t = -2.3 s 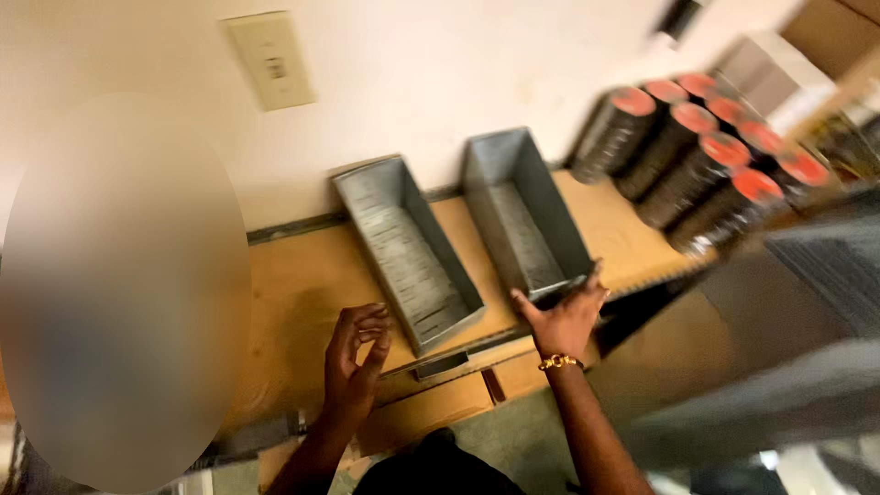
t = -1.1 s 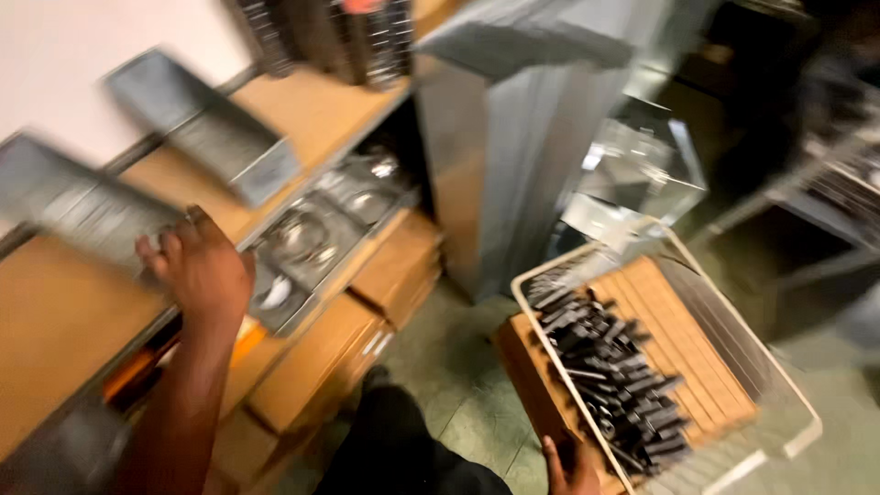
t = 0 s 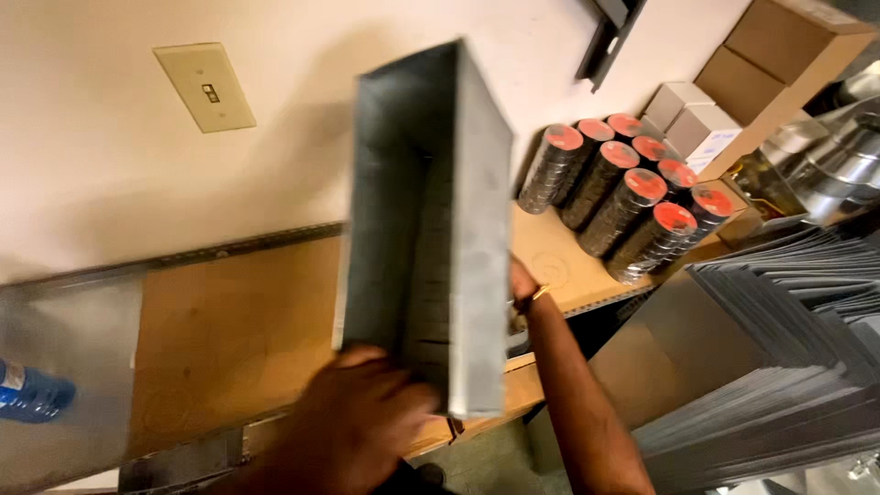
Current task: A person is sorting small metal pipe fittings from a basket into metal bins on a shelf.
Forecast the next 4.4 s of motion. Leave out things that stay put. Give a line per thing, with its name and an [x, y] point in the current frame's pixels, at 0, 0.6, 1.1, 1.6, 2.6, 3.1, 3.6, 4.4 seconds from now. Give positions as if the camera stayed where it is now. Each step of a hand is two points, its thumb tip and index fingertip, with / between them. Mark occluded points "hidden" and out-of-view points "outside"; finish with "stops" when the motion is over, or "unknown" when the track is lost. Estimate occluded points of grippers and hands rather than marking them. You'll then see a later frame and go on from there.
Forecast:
galvanized metal bin with streaked bottom: [419, 227] [513, 240] [468, 228] [455, 212] [460, 247] stops
galvanized metal bin with mottled bottom: [516, 319] [336, 264] stops
left hand: [426, 409]/[408, 423] [503, 330]/[514, 329] [493, 306]/[501, 301] [522, 315]/[528, 279] outside outside outside outside
right hand: [478, 256]/[471, 246] [552, 427]/[537, 403] outside outside outside outside outside outside

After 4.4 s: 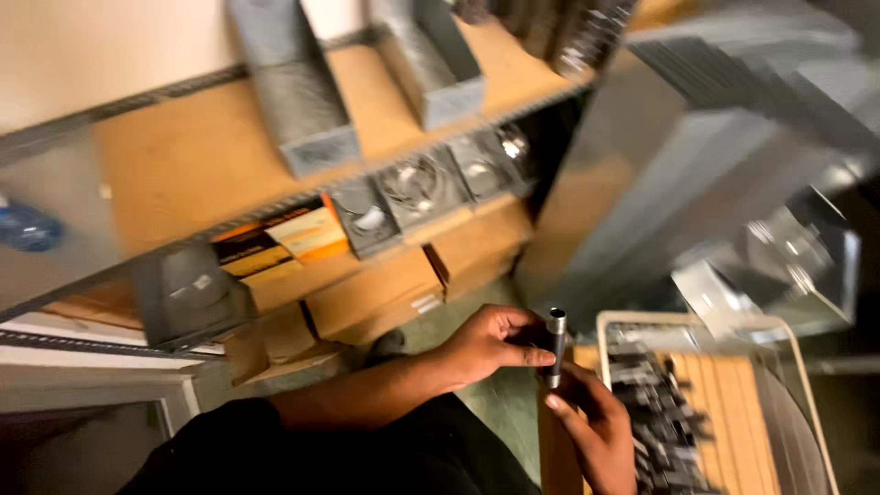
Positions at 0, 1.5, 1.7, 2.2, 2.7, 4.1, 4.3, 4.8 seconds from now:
black threaded pipe nipple: hidden hidden hidden hidden hidden outside outside [559, 326]
left hand: [550, 361]/[557, 337] [318, 147]/[335, 147] [387, 143]/[395, 142] [615, 445]/[613, 435] [622, 362]/[635, 361] outside [656, 492]/[749, 461] [559, 343]/[571, 314]
right hand: [549, 401]/[557, 365] [552, 320]/[554, 309] [585, 380]/[587, 366] outside outside outside outside [541, 364]/[560, 338]

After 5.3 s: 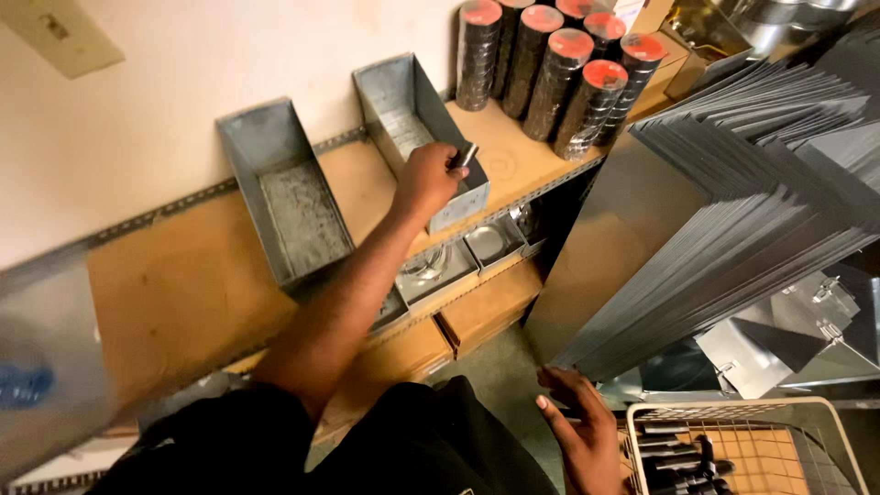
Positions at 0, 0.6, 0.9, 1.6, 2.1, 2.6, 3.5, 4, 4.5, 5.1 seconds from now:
black threaded pipe nipple: [462, 158] hidden hidden hidden hidden hidden hidden [420, 158] stops
black threaded pipe nipple: hidden hidden hidden hidden hidden hidden outside [581, 486] [295, 222] hidden
left hand: [465, 170]/[457, 171] [449, 188]/[449, 190] [499, 194]/[500, 197] outside outside/[685, 471] [723, 471]/[696, 477] outside outside/[570, 481] [302, 235]/[287, 206] [315, 258]/[319, 267]
right hand: [539, 400]/[541, 374] [591, 407]/[596, 384] outside/[635, 471] outside outside outside outside outside/[604, 487] [495, 376]/[494, 357] [502, 354]/[498, 347]

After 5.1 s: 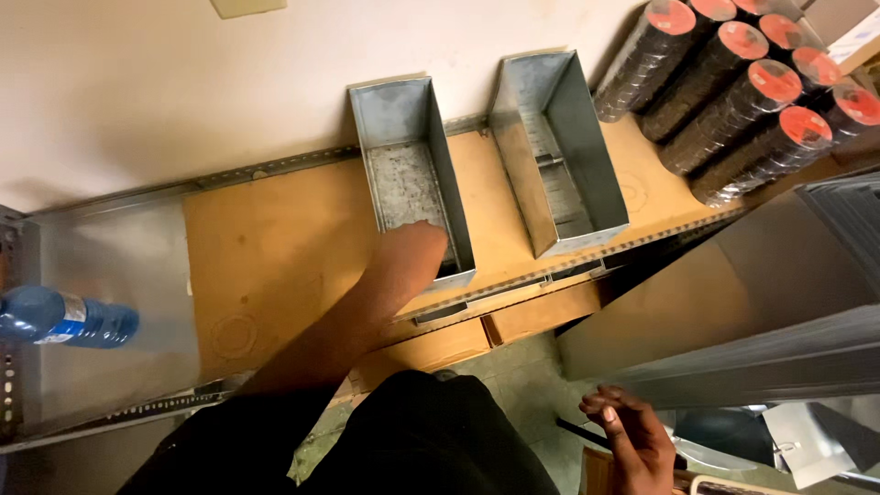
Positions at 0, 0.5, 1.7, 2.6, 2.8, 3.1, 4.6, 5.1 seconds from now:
black threaded pipe nipple: hidden hidden hidden outside outside outside [429, 215] hidden
left hand: [416, 258]/[419, 268] [469, 254]/[462, 253] outside outside outside outside [396, 223]/[403, 227] [457, 216]/[447, 216]
right hand: [608, 415]/[601, 405] [647, 483]/[642, 461] outside outside outside outside [631, 357]/[622, 349] [648, 402]/[645, 381]

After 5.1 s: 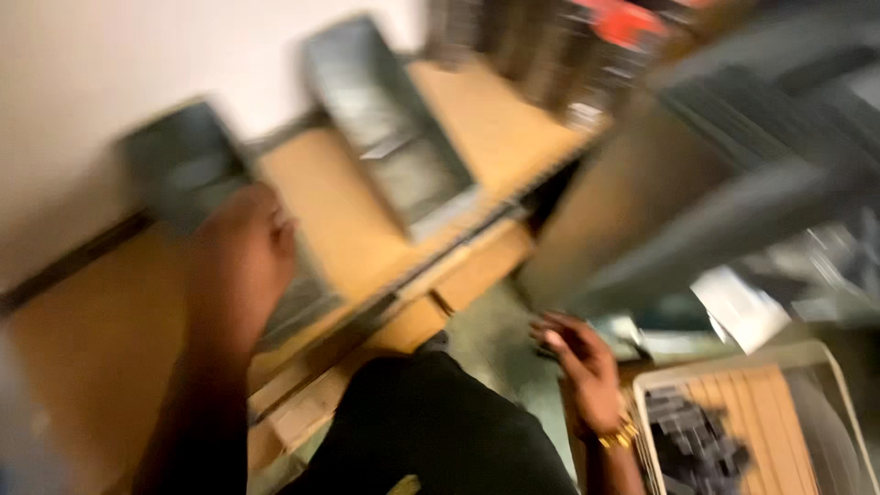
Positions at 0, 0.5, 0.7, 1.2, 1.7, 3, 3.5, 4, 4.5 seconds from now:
black threaded pipe nipple: hidden hidden hidden hidden [749, 481] [272, 242] [280, 217] hidden hidden
left hand: [285, 228]/[269, 233] [653, 425]/[649, 407] [658, 424]/[666, 410] [630, 407]/[627, 405] [711, 478]/[714, 465] [239, 260]/[257, 257] [245, 221]/[250, 229] [236, 203]/[244, 210] [703, 485]/[690, 474]
right hand: [549, 338]/[545, 317] [683, 457]/[679, 445] outside outside [736, 489]/[734, 489] [392, 306]/[376, 282] [451, 305]/[437, 282] [572, 371]/[561, 355] outside/[692, 476]

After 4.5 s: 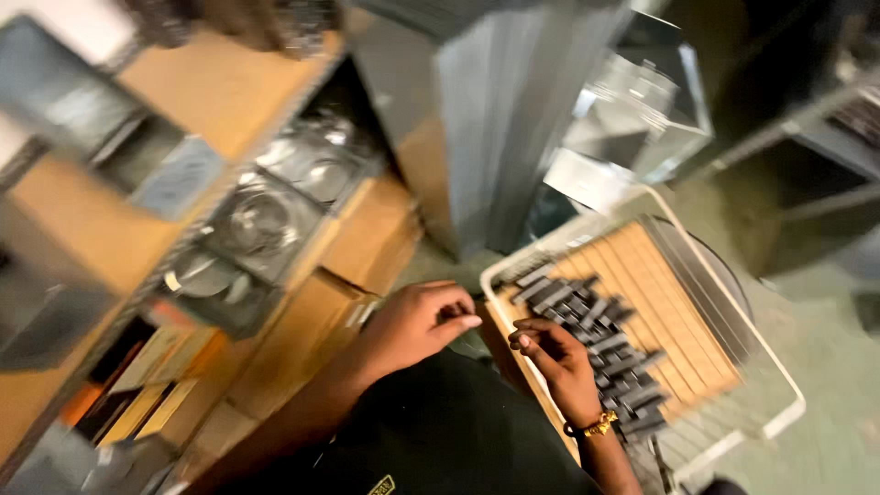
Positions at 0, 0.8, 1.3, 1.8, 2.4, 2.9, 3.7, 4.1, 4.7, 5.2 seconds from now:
black threaded pipe nipple: hidden hidden [574, 279] [452, 261] [89, 98] hidden hidden hidden hidden hidden
left hand: [477, 320]/[470, 317] [554, 286]/[552, 285] [577, 284]/[564, 280] [450, 280]/[439, 254] [111, 124]/[67, 99] [135, 100]/[138, 93] [245, 176]/[242, 176] [530, 324]/[527, 314] [542, 320]/[531, 309] [546, 321]/[543, 301]
right hand: [522, 341]/[517, 326] [666, 423]/[657, 405] [619, 371]/[615, 352] [451, 297]/[449, 293] [351, 267]/[343, 238] [379, 257]/[373, 237] [490, 324]/[491, 308] [568, 355]/[584, 355] [571, 314]/[585, 308] [581, 319]/[592, 311]

